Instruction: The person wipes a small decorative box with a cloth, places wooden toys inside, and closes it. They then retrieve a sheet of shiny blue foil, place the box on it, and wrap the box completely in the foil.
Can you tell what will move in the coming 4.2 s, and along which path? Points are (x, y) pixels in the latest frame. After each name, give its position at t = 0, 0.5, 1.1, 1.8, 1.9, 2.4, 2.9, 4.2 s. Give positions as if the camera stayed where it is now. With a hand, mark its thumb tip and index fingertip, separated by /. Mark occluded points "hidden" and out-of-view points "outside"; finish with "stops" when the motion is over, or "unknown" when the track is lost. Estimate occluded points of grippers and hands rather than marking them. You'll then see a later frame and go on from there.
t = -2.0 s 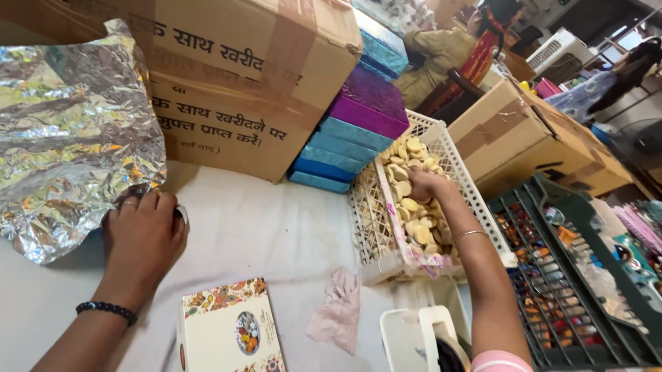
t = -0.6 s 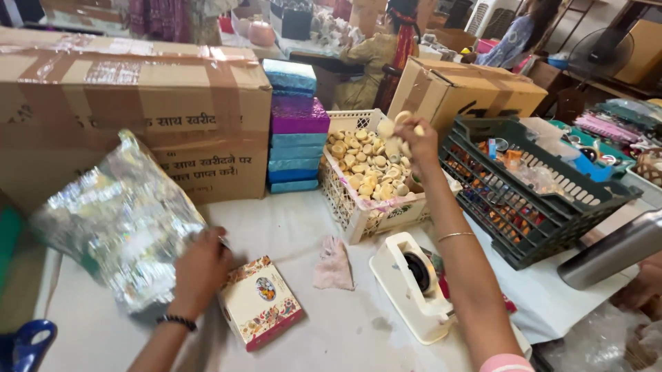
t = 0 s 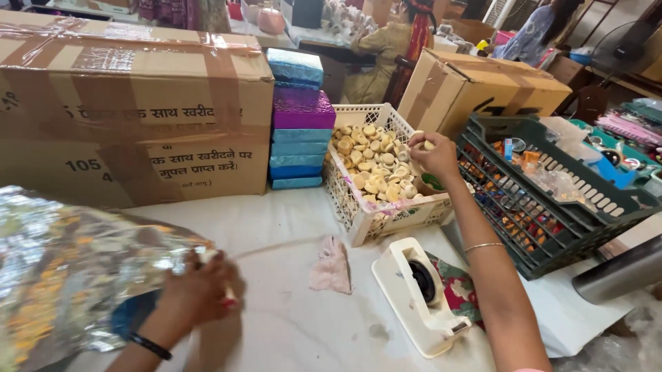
silver and blue foil sheet: (83, 274) (22, 299) stops
small cream and red decorative box: (212, 289) (176, 276) stops
handful of round wooden toy pieces: (421, 143) (382, 174) (372, 156) (362, 138) (360, 136) (328, 201) (325, 220) (287, 268)
left hand: (230, 312)/(232, 269) (279, 227)/(274, 234) (278, 214)/(271, 220) (286, 224)/(278, 230) (287, 230)/(280, 236) outside/(370, 358) outside (257, 275)/(271, 264)
right hand: (408, 150)/(412, 144) (380, 153)/(377, 152) (370, 154)/(366, 140) unknown

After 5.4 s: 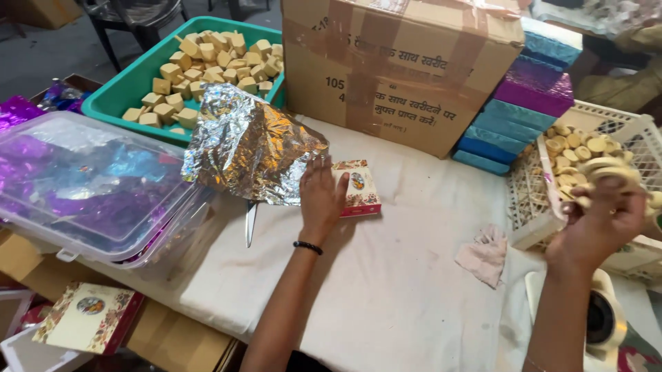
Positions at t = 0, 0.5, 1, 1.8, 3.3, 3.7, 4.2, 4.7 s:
silver and blue foil sheet: (253, 147) (265, 153) (354, 174) (357, 177) (392, 213) (386, 205) (387, 207) (391, 220)
small cream and red decorative box: (354, 188) (360, 194) (418, 253) (426, 259) (421, 216) (441, 208) (411, 233) (381, 167)
left hand: (347, 176)/(331, 159) (363, 198)/(336, 171) (407, 233)/(408, 212) (397, 232)/(394, 209) (426, 356)/(436, 351) (440, 288)/(440, 258) (440, 302)/(438, 284) (442, 305)/(445, 268)

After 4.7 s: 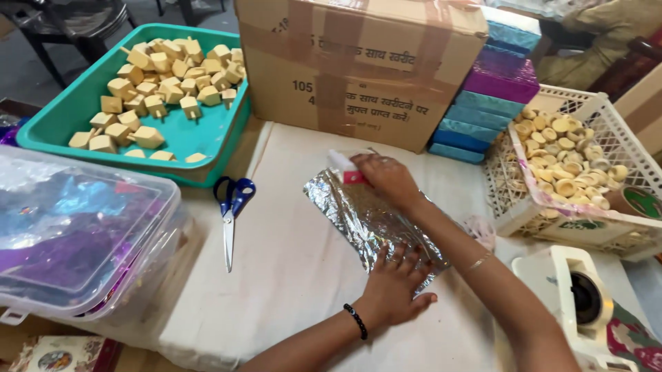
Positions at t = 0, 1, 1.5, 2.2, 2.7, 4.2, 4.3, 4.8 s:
small cream and red decorative box: (357, 168) (383, 208) (386, 213) stops
left hand: (434, 298)/(431, 261) (408, 274)/(407, 273) (338, 208)/(326, 230) (339, 214)/(334, 231) (330, 210)/(327, 220) (336, 217)/(325, 204) (335, 221)/(323, 199) (370, 235)/(361, 200)
right hand: (361, 185)/(356, 164) (399, 235)/(394, 221) (404, 300)/(397, 287) (408, 294)/(399, 288) (411, 298)/(399, 289) (404, 299)/(397, 286) (410, 297)/(404, 285) (412, 294)/(406, 284)

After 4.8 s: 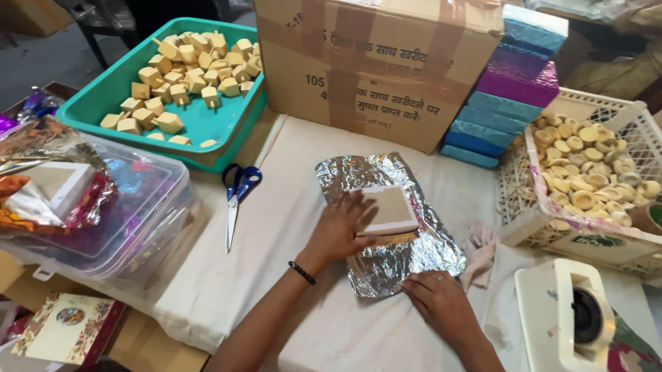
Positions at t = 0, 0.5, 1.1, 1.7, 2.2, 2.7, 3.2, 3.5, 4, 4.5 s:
silver and blue foil sheet: (386, 222) (387, 223) (387, 223) (385, 223) (382, 220) (380, 225) (379, 223) (379, 221) (382, 202) (377, 202)
left hand: (373, 231)/(366, 195) (369, 236)/(371, 203) (371, 240)/(372, 210) (345, 303)/(364, 274) (331, 263)/(337, 259) (326, 264)/(333, 262) (323, 261)/(332, 258) (325, 259)/(333, 254) (333, 211)/(334, 211) (333, 203)/(332, 206)
right hand: (409, 295)/(405, 284) (407, 300)/(402, 288) (405, 298)/(401, 287) (428, 292)/(426, 281) (446, 290)/(433, 273) (442, 294)/(428, 282) (442, 292)/(429, 283) (441, 292)/(430, 282) (446, 234)/(443, 231) (431, 223)/(436, 210)

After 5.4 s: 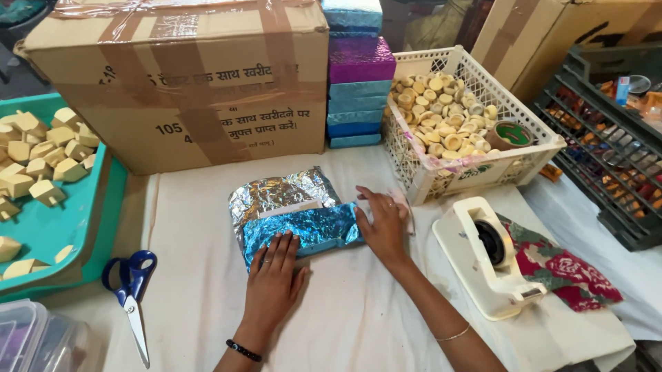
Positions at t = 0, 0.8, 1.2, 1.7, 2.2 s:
silver and blue foil sheet: (295, 217) (296, 226) (299, 226) (301, 226) (300, 235)
left hand: (306, 268)/(296, 238) (307, 266)/(289, 233) (311, 265)/(291, 233) (312, 266)/(299, 232) (321, 270)/(306, 233)
right hand: (355, 212)/(357, 192) (298, 194)/(293, 186) (298, 198)/(293, 175) (299, 205)/(298, 196) (301, 219)/(293, 211)

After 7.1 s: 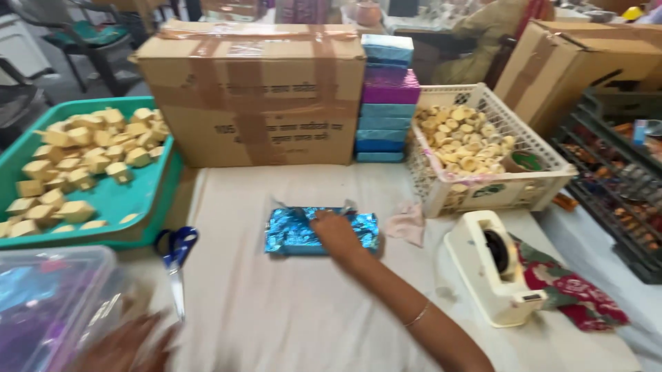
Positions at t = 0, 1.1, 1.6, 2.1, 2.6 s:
left hand: outside/(180, 348) (321, 254)/(293, 219) (291, 221)/(311, 202) (261, 223)/(262, 220) (295, 234)/(300, 231)
right hand: (322, 230)/(318, 228) (329, 238)/(322, 233) (327, 236)/(325, 236) (327, 236)/(322, 232) (336, 235)/(316, 229)

